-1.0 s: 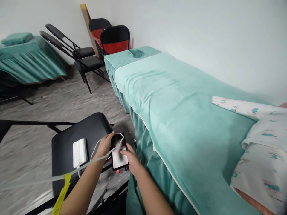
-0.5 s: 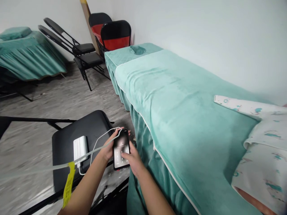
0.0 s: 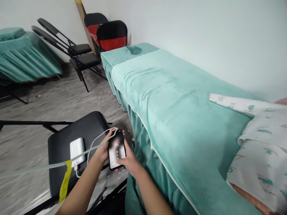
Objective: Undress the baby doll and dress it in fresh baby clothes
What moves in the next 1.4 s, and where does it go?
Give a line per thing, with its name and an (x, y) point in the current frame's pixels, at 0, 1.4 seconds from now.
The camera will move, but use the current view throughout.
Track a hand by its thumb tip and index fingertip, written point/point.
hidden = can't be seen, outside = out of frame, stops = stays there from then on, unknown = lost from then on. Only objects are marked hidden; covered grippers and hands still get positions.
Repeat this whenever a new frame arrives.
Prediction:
right hand: (116, 158)/(123, 137) (121, 154)/(122, 138)

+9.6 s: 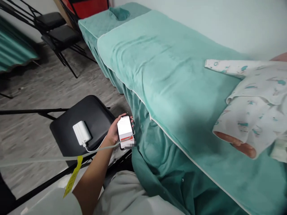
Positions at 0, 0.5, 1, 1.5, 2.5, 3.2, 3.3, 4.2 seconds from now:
white cable with yellow tag: (80, 158) (80, 158) (80, 158) (84, 148) (87, 142) (93, 139) (93, 134) (75, 148)

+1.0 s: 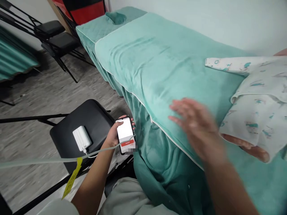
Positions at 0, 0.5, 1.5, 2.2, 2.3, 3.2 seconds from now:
white cable with yellow tag: (80, 159) (82, 158) (85, 150) (91, 147) (91, 142) (72, 159)
left hand: (124, 122)/(126, 114) (125, 122)/(126, 114) (121, 116)/(127, 115) (120, 117)/(126, 117) (123, 121)/(128, 121) (125, 117)/(130, 115)

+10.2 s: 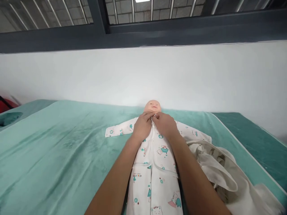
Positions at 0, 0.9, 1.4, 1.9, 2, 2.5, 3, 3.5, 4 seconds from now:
left hand: (150, 118)/(157, 115) (148, 128)/(155, 127) (147, 127)/(155, 126) (156, 131)/(157, 125) (154, 131)/(156, 125) (152, 128)/(156, 125) (148, 130)/(154, 125) (152, 142)/(154, 142) (152, 139)/(153, 141)
right hand: (156, 117)/(157, 122) (152, 128)/(157, 132) (154, 129)/(158, 134) (157, 126)/(158, 129) (156, 126)/(158, 129) (157, 129)/(159, 133) (162, 126)/(164, 131) (158, 130)/(160, 133) (154, 135)/(155, 134)

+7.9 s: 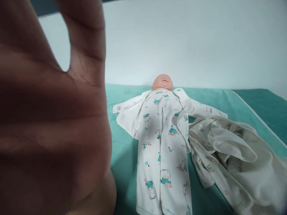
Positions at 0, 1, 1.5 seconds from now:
white baby shirt with teal print: (134, 113) (134, 113) (161, 107)

